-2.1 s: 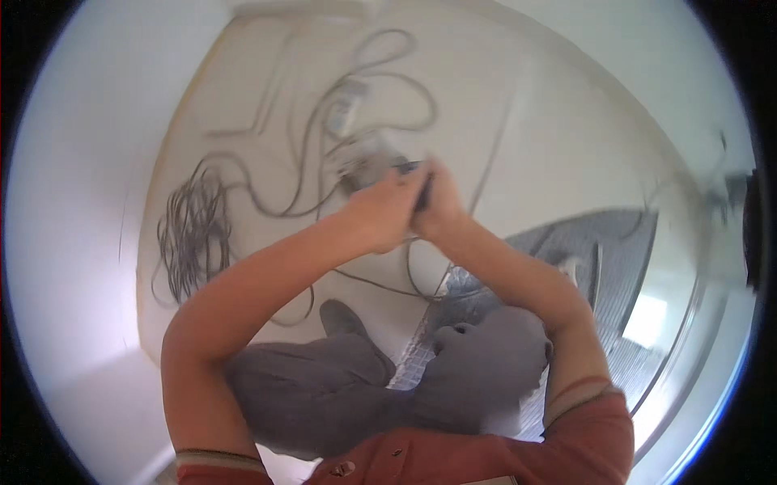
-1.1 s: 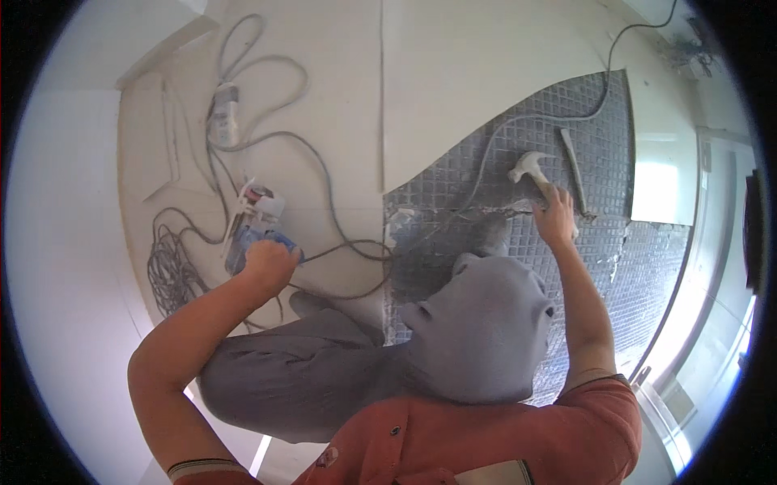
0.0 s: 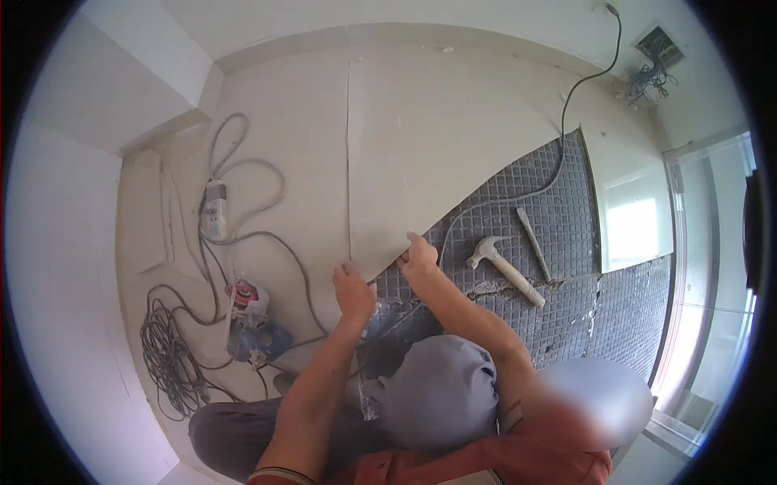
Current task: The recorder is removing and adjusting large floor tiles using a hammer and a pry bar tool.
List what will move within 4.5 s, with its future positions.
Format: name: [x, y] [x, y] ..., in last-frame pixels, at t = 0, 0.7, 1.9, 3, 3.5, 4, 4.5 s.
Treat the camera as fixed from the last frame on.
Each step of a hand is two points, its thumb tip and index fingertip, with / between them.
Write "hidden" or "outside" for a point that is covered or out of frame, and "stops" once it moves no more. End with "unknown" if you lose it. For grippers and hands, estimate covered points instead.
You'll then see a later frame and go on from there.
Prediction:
wooden-handled claw hammer: [505, 268] [505, 268] [505, 268] [487, 253] [451, 251] stops
steel chisel pry bar: [534, 245] [534, 245] [534, 241] [509, 245] [473, 237] stops
large beige broken floor tile: [431, 145] [442, 150] [452, 154] [452, 154] [452, 154] [439, 143] [441, 131]
black saw power cord: [467, 210] [467, 210] [458, 211] [496, 263] [523, 229] stops
left hand: [373, 286]/[355, 267] [361, 285]/[347, 269] [437, 276]/[434, 250] [465, 271]/[461, 256] [439, 275]/[423, 261] [376, 276]/[347, 251] [372, 277]/[350, 258]
right hand: [408, 235]/[407, 235] [398, 238]/[396, 239] [542, 262]/[548, 264] [519, 265]/[518, 269] [486, 262]/[488, 251] [478, 255]/[485, 264] [477, 258]/[485, 266]

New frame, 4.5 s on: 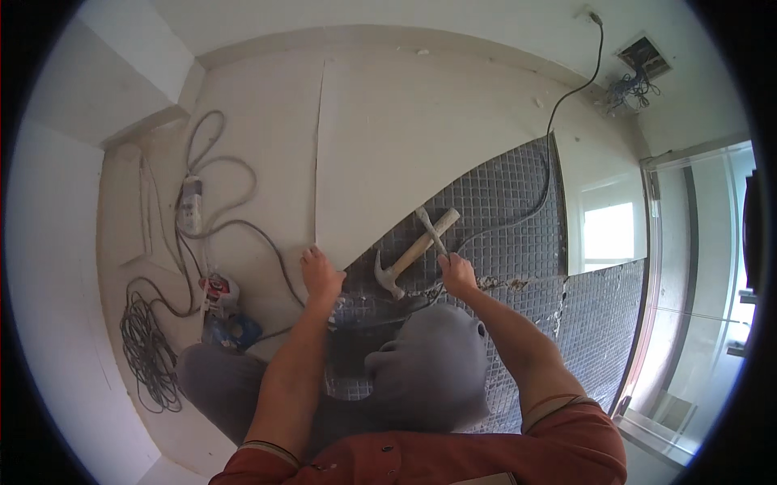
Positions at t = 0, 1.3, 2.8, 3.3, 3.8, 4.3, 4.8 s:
steel chisel pry bar: [435, 238] [434, 234] [433, 231] [497, 270] [503, 250] stops
left hand: [338, 272]/[317, 253] [345, 269]/[310, 245] [312, 248]/[309, 258] [307, 242]/[304, 250] [311, 245]/[307, 257] [304, 250]/[297, 260] [316, 248]/[311, 262]
right hand: [441, 256]/[449, 264] [441, 258]/[447, 266] [435, 253]/[442, 263] [484, 287]/[486, 297] [442, 176]/[435, 181] [427, 170]/[424, 178] [440, 173]/[438, 178]

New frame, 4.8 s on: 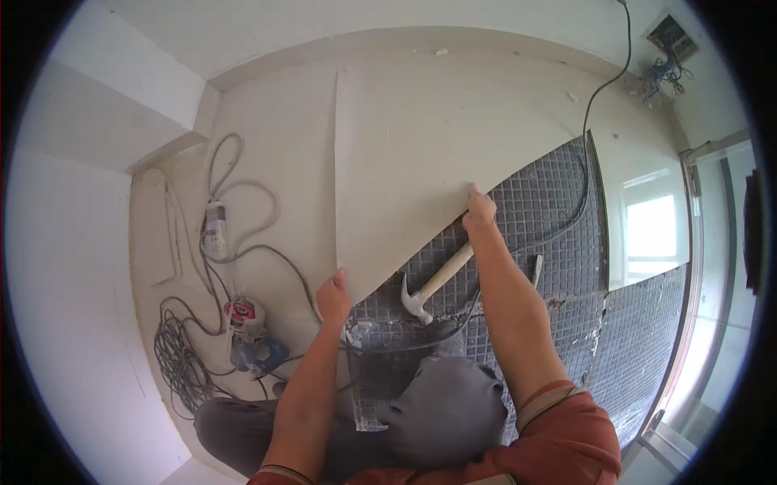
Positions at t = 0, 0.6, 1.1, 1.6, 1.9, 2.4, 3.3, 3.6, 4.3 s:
left hand: [346, 269]/[343, 281] [343, 273]/[343, 287] [340, 275]/[339, 290] [339, 273]/[340, 282] [331, 276]/[334, 287] [344, 271]/[345, 279] [314, 272]/[313, 288] [288, 259]/[291, 277] [334, 264]/[338, 271]
right hand: [478, 182]/[476, 187] [478, 183]/[475, 189] [482, 183]/[478, 189] [475, 184]/[473, 191] [478, 182]/[473, 189] [483, 185]/[480, 196] [493, 170]/[488, 182] [502, 136]/[490, 144] [480, 178]/[473, 176]

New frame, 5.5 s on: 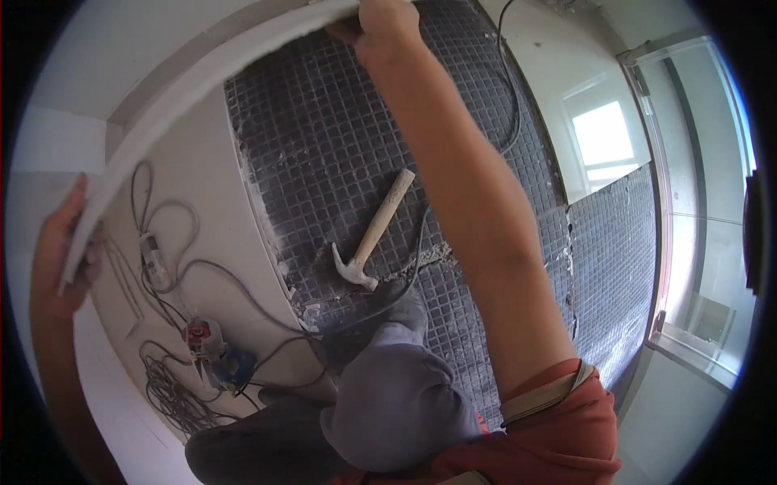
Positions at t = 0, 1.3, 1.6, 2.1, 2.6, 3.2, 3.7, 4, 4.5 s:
large beige broken floor tile: [200, 79] [246, 65] [243, 54] [318, 111] [299, 114] [288, 113] [307, 108] [298, 111] [298, 111]
left hand: [85, 187]/[105, 210] [113, 213]/[130, 231] [101, 207]/[117, 233] [262, 267]/[267, 271] [241, 263]/[252, 275] [228, 271]/[237, 283] [229, 261]/[240, 267] [227, 271]/[234, 276] [230, 265]/[237, 277]
right hand: outside [356, 24]/[350, 26] [353, 6]/[352, 12] [376, 114]/[363, 115] [376, 100]/[371, 102] [373, 99]/[373, 96] stops

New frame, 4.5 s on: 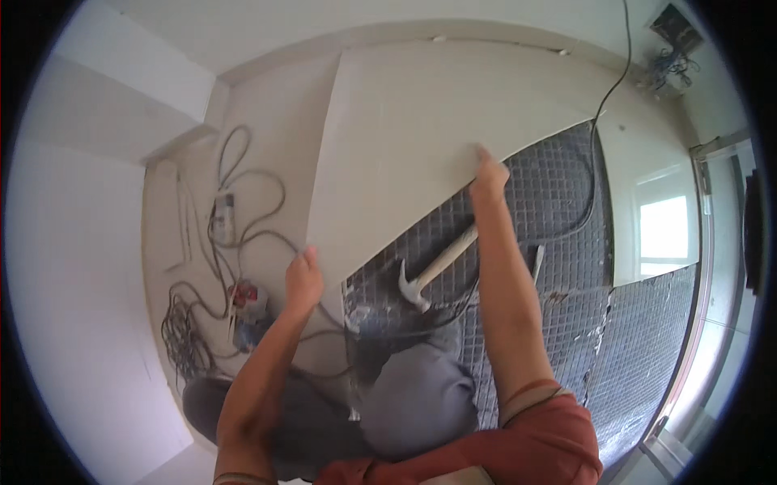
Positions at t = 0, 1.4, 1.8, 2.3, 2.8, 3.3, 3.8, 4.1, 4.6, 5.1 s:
large beige broken floor tile: [413, 133] [298, 203] hidden hidden hidden hidden outside outside outside [109, 453]
left hand: [309, 243]/[309, 256] [135, 417]/[151, 400] unknown
right hand: [478, 145]/[479, 143] [458, 201]/[450, 198] outside/[379, 475] outside outside outside outside outside outside [114, 447]/[118, 447]

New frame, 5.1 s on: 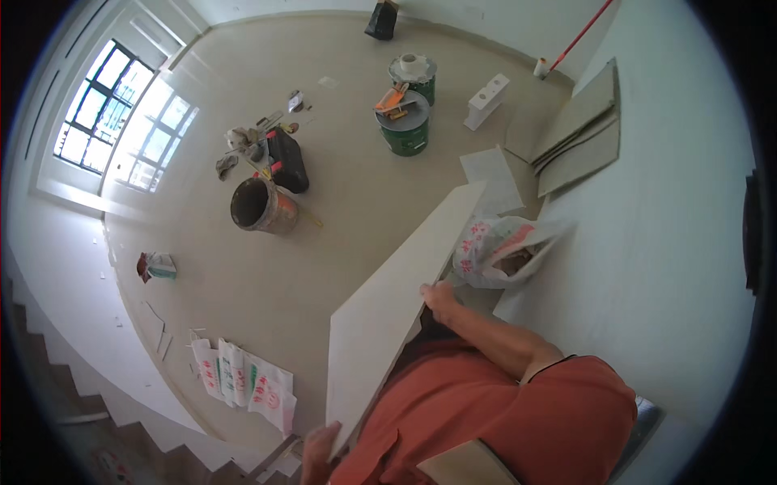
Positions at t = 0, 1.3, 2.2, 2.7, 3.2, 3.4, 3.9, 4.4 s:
large beige broken floor tile: [388, 303] outside [430, 1] [438, 8] [439, 8] [440, 7] [447, 2] [448, 3]
left hand: [336, 430]/[338, 435] outside outside outside outside outside outside outside
right hand: [425, 292]/[428, 295] [407, 12]/[405, 17] [439, 16]/[436, 16] [448, 17]/[445, 18] [450, 19]/[447, 20] [452, 18]/[447, 19] [454, 11]/[452, 16] [402, 54]/[397, 59]

